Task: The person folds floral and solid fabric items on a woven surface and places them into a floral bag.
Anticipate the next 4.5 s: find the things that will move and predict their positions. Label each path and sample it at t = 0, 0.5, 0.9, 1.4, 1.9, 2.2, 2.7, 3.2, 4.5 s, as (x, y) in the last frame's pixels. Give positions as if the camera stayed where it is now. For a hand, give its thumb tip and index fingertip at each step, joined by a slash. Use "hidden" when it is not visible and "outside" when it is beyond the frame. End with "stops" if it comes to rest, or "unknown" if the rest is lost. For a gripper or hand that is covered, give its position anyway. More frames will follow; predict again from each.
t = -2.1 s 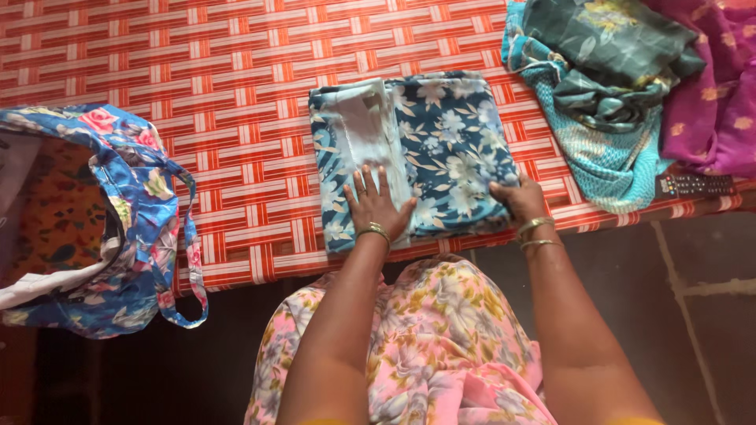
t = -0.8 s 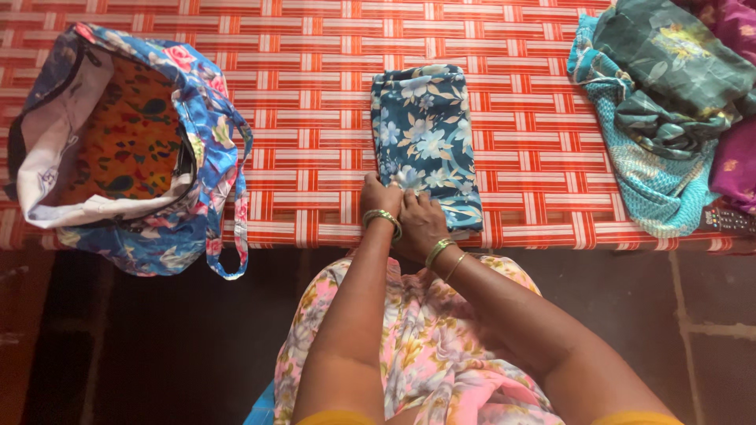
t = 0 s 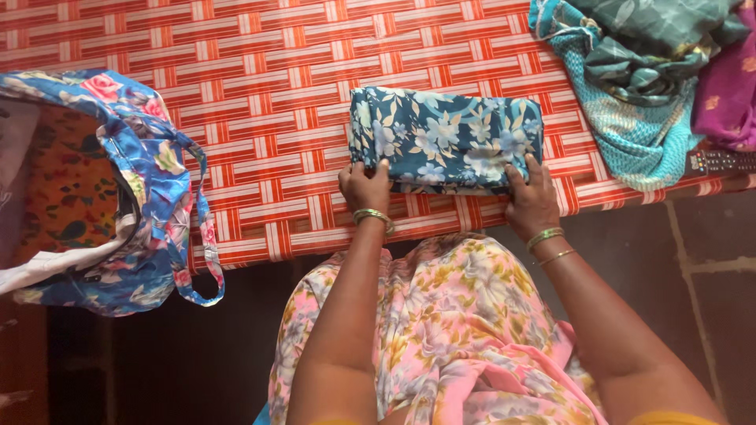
teal floral fabric: (446, 141) (439, 160) (423, 159) stops
left hand: (389, 163)/(368, 169) (358, 194)/(339, 194) (406, 127)/(370, 103) (391, 155)/(367, 131) (388, 166)/(368, 132) (389, 156)/(367, 131) (479, 149)/(460, 118) (371, 142)/(348, 123) (418, 132)/(393, 108)
right hand: (513, 202)/(508, 170) (510, 191)/(508, 169) (386, 185)/(388, 148) (462, 151)/(489, 121) (368, 184)/(381, 143) (438, 141)/(457, 121) (462, 139)/(485, 108) (455, 138)/(482, 110) (435, 154)/(455, 118)

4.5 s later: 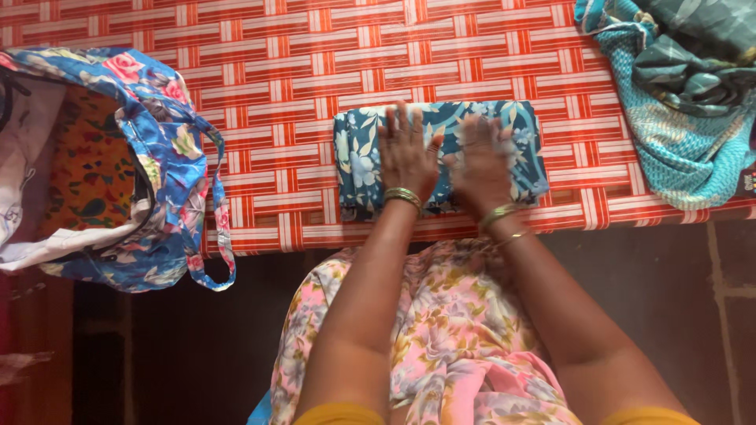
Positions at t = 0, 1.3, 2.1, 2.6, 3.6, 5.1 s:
left hand: (436, 137)/(411, 111) (394, 163)/(367, 140) (428, 130)/(411, 108) (382, 151)/(361, 127) (375, 150)/(359, 127) (373, 153)/(360, 129)
right hand: (452, 160)/(475, 123) (451, 151)/(475, 122) (464, 150)/(495, 123) (377, 155)/(394, 120) (398, 164)/(402, 140) (489, 131)/(520, 116)

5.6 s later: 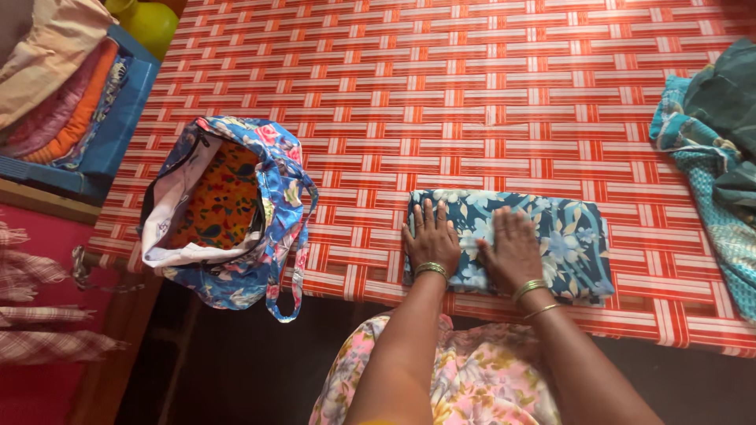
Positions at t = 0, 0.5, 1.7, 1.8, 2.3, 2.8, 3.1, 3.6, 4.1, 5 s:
teal floral fabric: (507, 244) (507, 244) (507, 244) (507, 244) (501, 235) (459, 227) (451, 224) stops
left hand: (449, 224)/(439, 201) (453, 221)/(438, 199) (458, 221)/(438, 197) (457, 225)/(440, 194) (456, 230)/(416, 209) (408, 206)/(368, 191) (440, 204)/(420, 185) (444, 216)/(419, 193) (441, 219)/(417, 196) (443, 225)/(421, 202)
right hand: (478, 238)/(499, 208) (543, 229)/(579, 209) (475, 233)/(494, 209) (449, 236)/(460, 206) (569, 228)/(605, 212) (514, 213)/(555, 189) (447, 217)/(453, 193) (527, 231)/(561, 213) (440, 215)/(454, 188) (443, 229)/(463, 201)

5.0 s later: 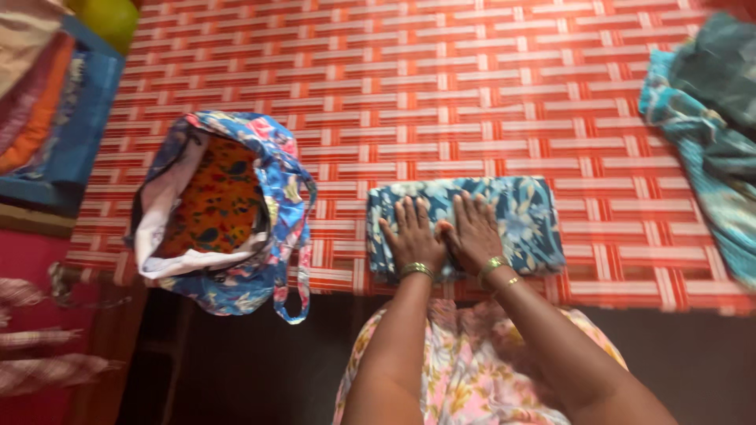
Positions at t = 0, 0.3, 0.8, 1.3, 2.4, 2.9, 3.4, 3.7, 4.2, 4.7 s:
left hand: (441, 220)/(417, 199) (439, 220)/(415, 198) (443, 217)/(418, 197) (439, 207)/(416, 187) (399, 213)/(377, 194) (404, 218)/(382, 198) (404, 210)/(379, 194) (441, 206)/(421, 184) (428, 214)/(404, 193) (420, 234)/(408, 203)
right hand: (443, 224)/(459, 195) (483, 218)/(510, 190) (451, 229)/(468, 197) (527, 203)/(558, 186) (515, 209)/(547, 185) (422, 195)/(438, 179) (521, 201)/(558, 183) (429, 232)/(437, 199) (518, 219)/(550, 196) (401, 240)/(412, 208)

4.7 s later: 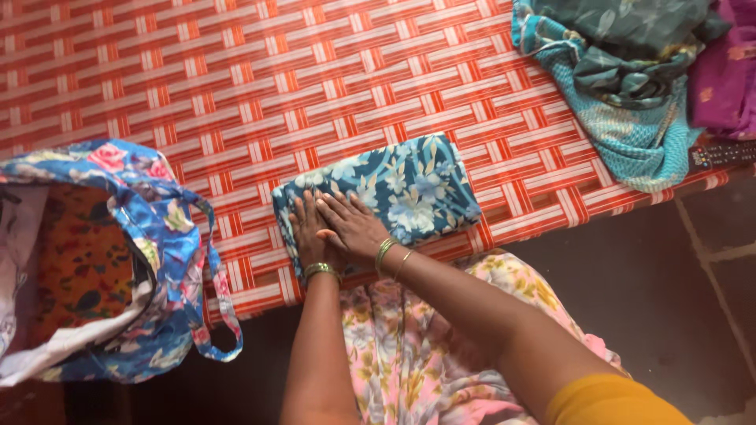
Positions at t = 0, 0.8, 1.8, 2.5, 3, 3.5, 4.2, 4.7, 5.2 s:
left hand: (341, 220)/(318, 192) (338, 212)/(317, 192) (337, 203)/(316, 182) (342, 201)/(321, 180) (342, 188)/(314, 176) (417, 180)/(396, 159) (362, 175)/(329, 164) (381, 165)/(359, 151) (329, 196)/(295, 186)
right hand: (320, 235)/(321, 198) (414, 180)/(434, 149) (422, 167)/(450, 136) (367, 188)/(377, 160) (410, 167)/(430, 129) (417, 172)/(425, 133) (410, 172)/(433, 138) (417, 184)/(437, 149) (418, 178)/(438, 144)

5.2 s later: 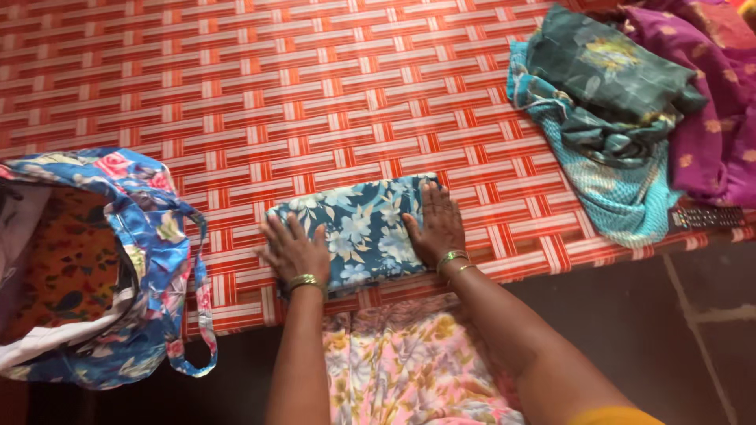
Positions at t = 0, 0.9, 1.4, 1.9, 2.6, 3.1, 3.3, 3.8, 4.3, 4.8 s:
left hand: (320, 226)/(289, 212) (307, 224)/(285, 213) (416, 220)/(394, 194) (323, 238)/(306, 221) (315, 291)/(285, 257) (327, 234)/(313, 224) (422, 222)/(401, 199) (321, 233)/(295, 216) (319, 230)/(294, 214) (320, 237)/(295, 219)
right hand: (408, 218)/(431, 187) (406, 219)/(429, 187) (410, 218)/(431, 186) (404, 218)/(426, 186) (405, 216)/(428, 184) (410, 218)/(433, 187) (413, 219)/(433, 187) (408, 216)/(430, 186) (386, 225)/(408, 191) (366, 237)/(377, 213)

